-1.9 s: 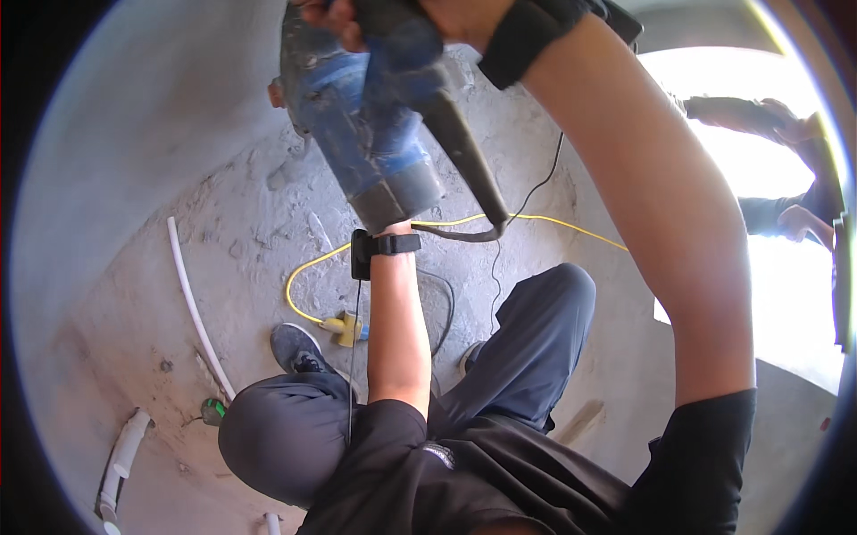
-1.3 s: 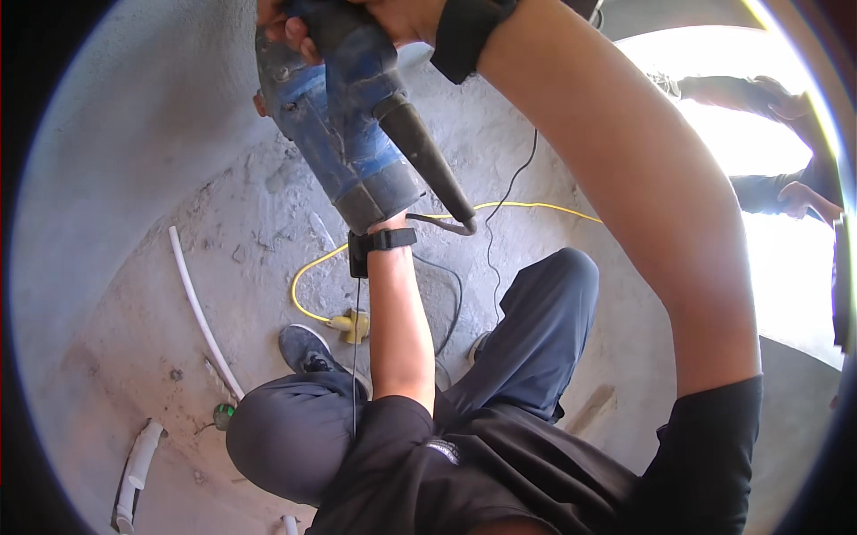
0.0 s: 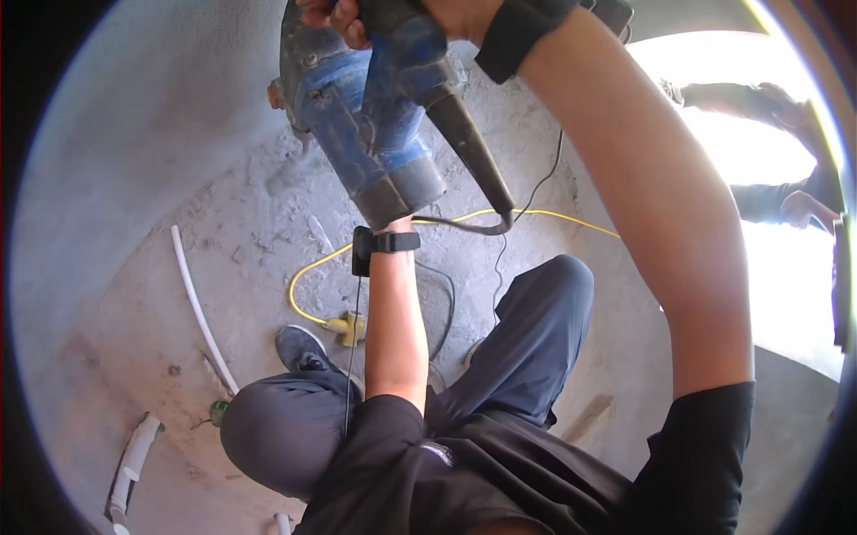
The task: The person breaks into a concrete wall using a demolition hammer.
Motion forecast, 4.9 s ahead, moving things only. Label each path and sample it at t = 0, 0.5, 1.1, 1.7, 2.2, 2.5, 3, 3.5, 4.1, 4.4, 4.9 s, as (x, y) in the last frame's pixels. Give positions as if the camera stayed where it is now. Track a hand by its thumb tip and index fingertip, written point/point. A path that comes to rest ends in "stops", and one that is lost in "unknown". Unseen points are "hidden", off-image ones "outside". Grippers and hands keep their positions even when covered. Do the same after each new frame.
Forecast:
blue and grey demolition hammer: (343, 91) (240, 136) (326, 140) (328, 155) (397, 169) (407, 191) (416, 228) (385, 226) (400, 234) (391, 235) (386, 231)
left hand: (398, 139)/(386, 126) (275, 179)/(293, 170) (349, 144)/(343, 135) (367, 185)/(371, 177) (389, 203)/(389, 198) (382, 217)/(386, 211) (371, 241)/(365, 240) (349, 242)/(342, 241) (330, 268)/(307, 253) (340, 268)/(329, 265) (344, 265)/(334, 267)
right hand: (301, 3)/(303, 11) (165, 55)/(168, 63) (319, 49)/(315, 77) (286, 45)/(292, 91) (487, 125)/(452, 102) (501, 172)/(463, 137) (504, 232)/(486, 200) (465, 213)/(451, 194) (481, 233)/(479, 226) (483, 229)/(475, 222) (463, 220)/(455, 208)

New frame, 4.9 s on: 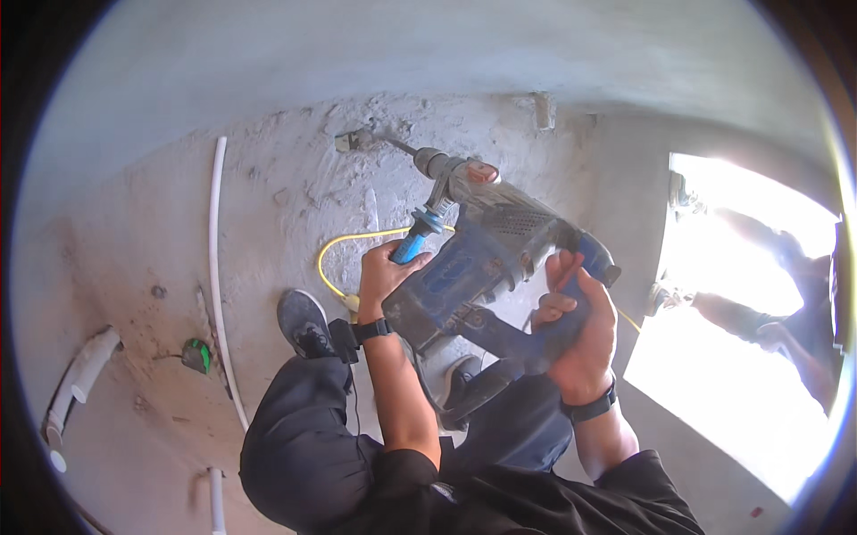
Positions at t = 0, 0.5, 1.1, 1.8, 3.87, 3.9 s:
blue and grey demolition hammer: (498, 243) (481, 226) (455, 248) (461, 270) (462, 262) (451, 258)
left hand: (429, 251)/(413, 248) (416, 239)/(406, 239) (343, 252)/(336, 241) (478, 353)/(470, 314) (477, 336)/(489, 316) (475, 333)/(487, 313)
right hand: (584, 267)/(579, 256) (594, 243)/(583, 235) (574, 195)/(552, 213) (568, 236)/(540, 253) (553, 247)/(546, 257) (548, 244)/(541, 253)

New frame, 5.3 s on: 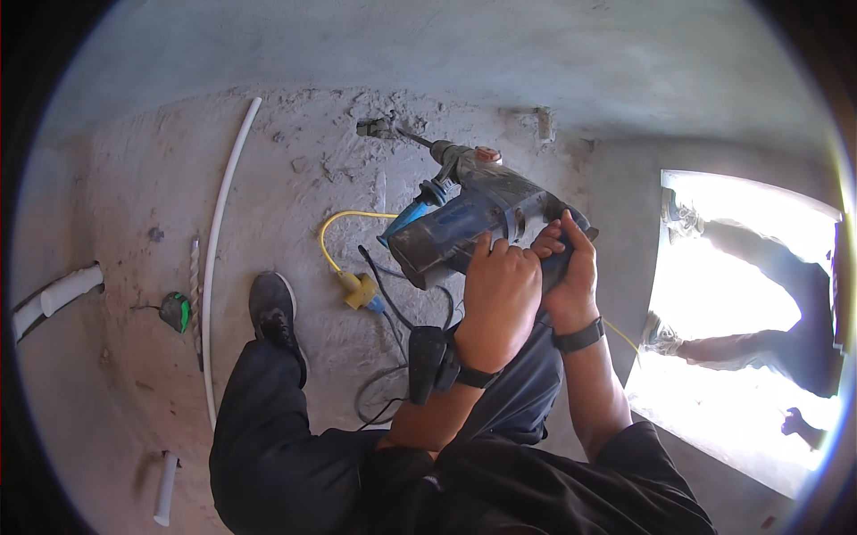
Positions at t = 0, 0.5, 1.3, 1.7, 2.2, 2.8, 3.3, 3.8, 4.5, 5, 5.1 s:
blue and grey demolition hammer: (487, 209) (504, 214) (503, 211) (507, 216) (507, 210) (509, 215) (506, 208) (505, 204) (508, 183) stops
left hand: (519, 274)/(521, 265) (535, 276)/(536, 273) (538, 277)/(538, 275) (538, 277)/(538, 276) (542, 274)/(542, 274) (546, 276)/(547, 277) (546, 272)/(546, 268) (539, 265)/(540, 261) (566, 248)/(567, 242) (554, 258)/(555, 253) (559, 263)/(560, 256)
right hand: (572, 209)/(563, 221) (574, 214)/(572, 221) (570, 224)/(567, 229) (577, 222)/(576, 227) (572, 224)/(572, 225) (578, 225)/(577, 227) (573, 217)/(574, 218) (569, 209)/(569, 208) (588, 168)/(586, 171) (579, 181)/(578, 186) (582, 188)/(581, 189)

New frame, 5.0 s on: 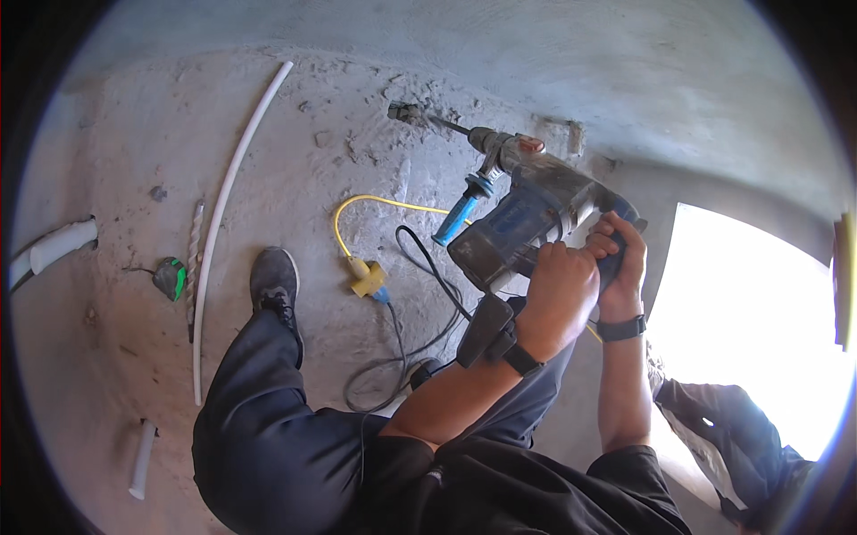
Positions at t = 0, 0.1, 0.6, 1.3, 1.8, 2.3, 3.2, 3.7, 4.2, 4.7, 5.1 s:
blue and grey demolition hammer: (538, 201) (543, 203) (536, 201) (546, 209) (552, 225) (542, 216) (539, 213) (551, 221) (549, 223) (534, 219) (528, 221)
left hand: (579, 283)/(581, 279) (582, 289)/(585, 283) (585, 285)/(587, 281) (579, 288)/(581, 284) (585, 302)/(590, 297) (571, 292)/(576, 287) (577, 295)/(581, 290) (581, 300)/(585, 295) (574, 301)/(581, 289) (559, 298)/(564, 291) (559, 295)/(567, 280)
right hand: (616, 213)/(615, 217) (618, 220)/(617, 221) (617, 213)/(618, 220) (612, 225)/(611, 229) (620, 240)/(617, 238) (607, 231)/(607, 229) (610, 231)/(609, 231) (619, 236)/(617, 238) (611, 241)/(610, 237) (595, 245)/(595, 238) (593, 246)/(592, 239)

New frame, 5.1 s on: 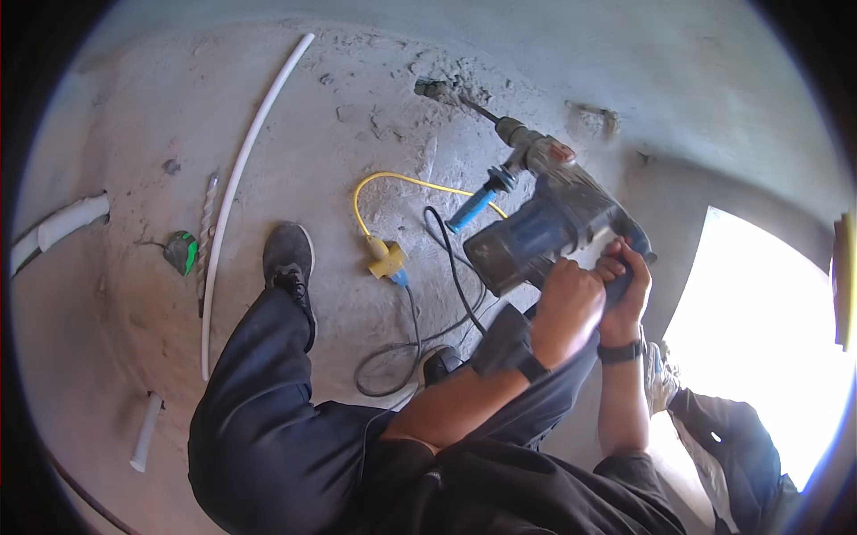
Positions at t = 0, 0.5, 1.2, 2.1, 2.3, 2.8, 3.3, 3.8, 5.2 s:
blue and grey demolition hammer: (562, 211) (571, 205) (568, 215) (574, 238) (586, 222) (620, 190) (612, 216) (594, 181) (589, 183)
left hand: (589, 293)/(599, 278) (594, 292)/(599, 286) (582, 302)/(591, 293) (585, 329)/(590, 316) (609, 329)/(613, 313) (681, 310)/(669, 296) (648, 350)/(650, 321) (628, 299)/(627, 280) (606, 279)/(599, 260)
right hand: (628, 245)/(628, 237) (635, 237)/(636, 228) (631, 246)/(626, 230) (622, 283)/(621, 256) (645, 277)/(641, 241) (698, 226)/(680, 186) (688, 273)/(674, 222) (661, 219)/(651, 186) (640, 193)/(632, 186)

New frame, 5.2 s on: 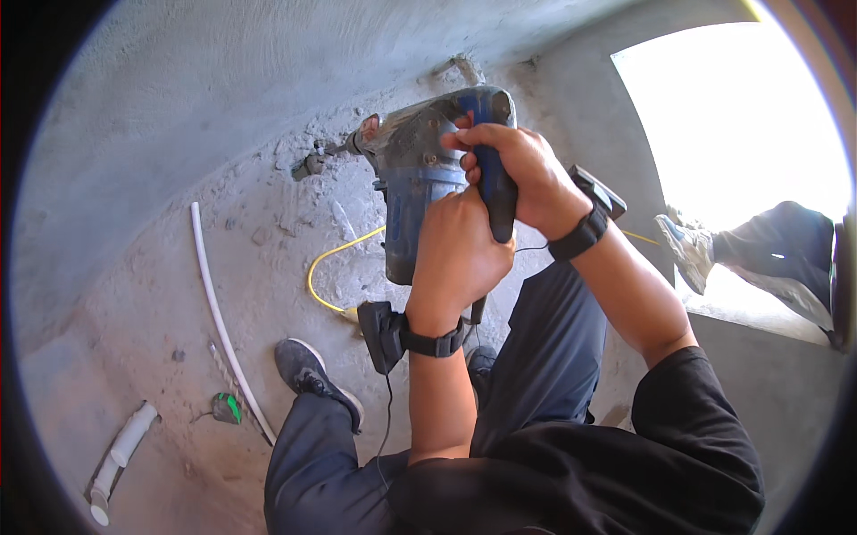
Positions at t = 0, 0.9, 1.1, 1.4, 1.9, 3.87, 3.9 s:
blue and grey demolition hammer: (422, 163) (443, 160) (443, 165) (437, 147) (444, 154) stops
left hand: (510, 222)/(492, 212) (525, 208)/(513, 204) (528, 210)/(516, 212) (521, 197)/(507, 197) (537, 225)/(507, 190) (402, 449)/(382, 433) (419, 437)/(395, 423)
right hand: (469, 128)/(464, 126) (490, 138)/(477, 127) (487, 150)/(473, 135) (476, 119)/(465, 113) (493, 141)/(476, 137) (481, 157)/(467, 160) (481, 160)/(468, 164)

